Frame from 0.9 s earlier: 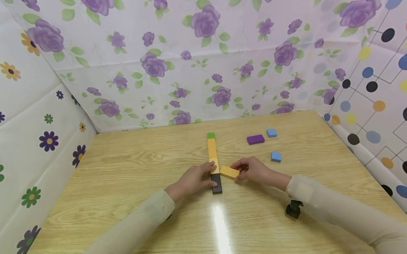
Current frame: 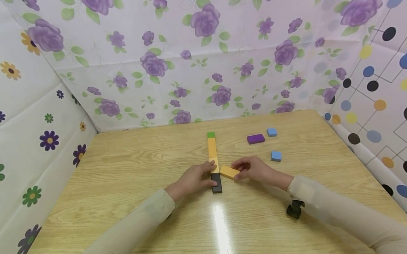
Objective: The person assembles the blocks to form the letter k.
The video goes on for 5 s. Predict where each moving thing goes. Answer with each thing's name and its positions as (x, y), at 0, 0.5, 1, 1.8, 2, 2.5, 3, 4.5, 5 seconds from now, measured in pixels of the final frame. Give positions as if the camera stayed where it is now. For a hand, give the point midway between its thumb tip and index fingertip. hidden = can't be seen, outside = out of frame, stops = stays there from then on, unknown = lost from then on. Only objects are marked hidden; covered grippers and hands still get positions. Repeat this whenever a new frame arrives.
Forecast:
purple rectangular block: (256, 139) (256, 139) (256, 139) (255, 140) (255, 139) (254, 139) (247, 140) (228, 156) (228, 156)
right hand: (230, 170) (243, 145) (255, 134) (257, 137) (256, 137) (256, 138) (249, 139) (230, 152) (229, 153)

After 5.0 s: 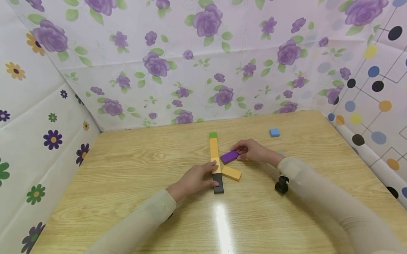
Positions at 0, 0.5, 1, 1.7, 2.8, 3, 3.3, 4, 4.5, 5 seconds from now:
small blue square block: (279, 157) (279, 157) (279, 157) (279, 157) (279, 157) (279, 157) (277, 157) (277, 157) (269, 154) (255, 150)
right hand: (231, 153) (230, 154) (230, 153) (236, 146) (266, 144) (270, 148) (272, 152) (272, 154) (264, 151) (251, 148)

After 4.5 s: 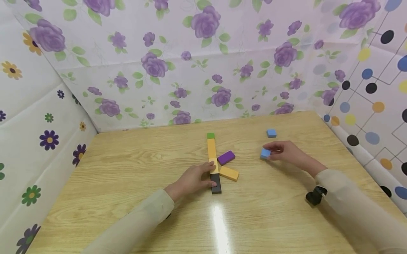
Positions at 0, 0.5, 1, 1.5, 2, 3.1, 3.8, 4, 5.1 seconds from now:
small blue square block: (266, 154) (252, 150) (245, 149) (240, 150) (237, 151) stops
right hand: (261, 151) (249, 148) (242, 146) (237, 147) (234, 150) (235, 149) (237, 146) (242, 140) (269, 132)

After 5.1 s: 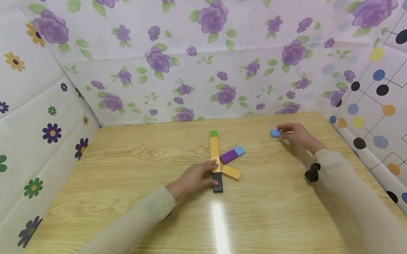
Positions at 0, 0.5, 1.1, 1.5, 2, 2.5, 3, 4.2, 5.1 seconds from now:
small blue square block: (275, 133) (273, 134) (273, 135) (272, 135) (269, 138) (265, 146) (259, 154) (250, 169) (247, 175)
right hand: (273, 132) (270, 133) (270, 134) (269, 134) (265, 138) (262, 145) (256, 152) (247, 167) (245, 174)

